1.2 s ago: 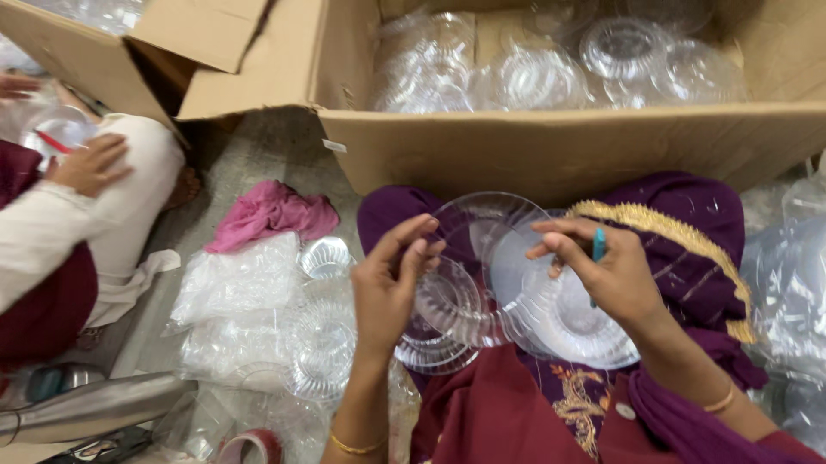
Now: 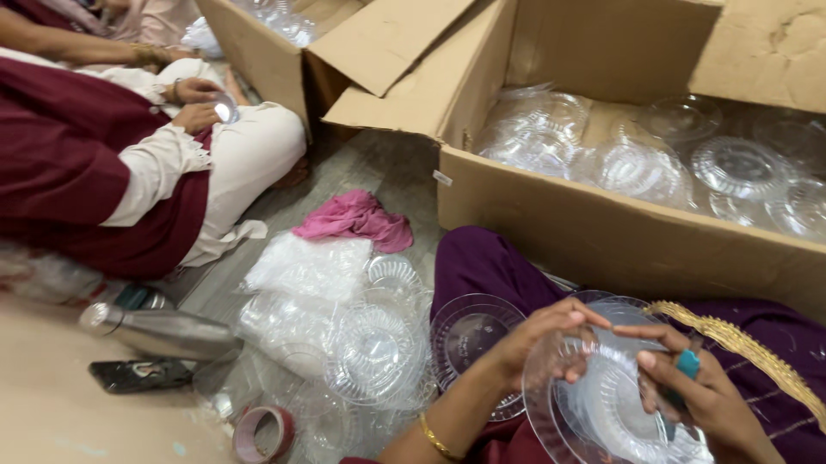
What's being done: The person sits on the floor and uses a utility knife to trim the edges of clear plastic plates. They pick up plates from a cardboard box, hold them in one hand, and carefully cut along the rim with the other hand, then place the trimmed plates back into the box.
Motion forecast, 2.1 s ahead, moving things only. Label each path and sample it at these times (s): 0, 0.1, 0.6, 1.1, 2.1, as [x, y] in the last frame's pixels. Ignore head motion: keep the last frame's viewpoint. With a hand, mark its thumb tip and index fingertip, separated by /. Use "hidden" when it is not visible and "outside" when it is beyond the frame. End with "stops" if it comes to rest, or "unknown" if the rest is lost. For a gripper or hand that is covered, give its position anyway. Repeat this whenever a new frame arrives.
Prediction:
clear plastic plate: [604, 391] [601, 394] [616, 395] [649, 386] [637, 291]
teal utility knife: [680, 378] [678, 378] [701, 385] [697, 385] [688, 384]
left hand: [576, 316]/[597, 326] [590, 327]/[601, 334] [612, 339]/[614, 347] [622, 334]/[645, 349] [626, 354]/[585, 272]
right hand: [641, 351]/[622, 338] [639, 357]/[624, 345] [667, 368]/[645, 348] [680, 351]/[652, 331] [678, 348]/[701, 320]

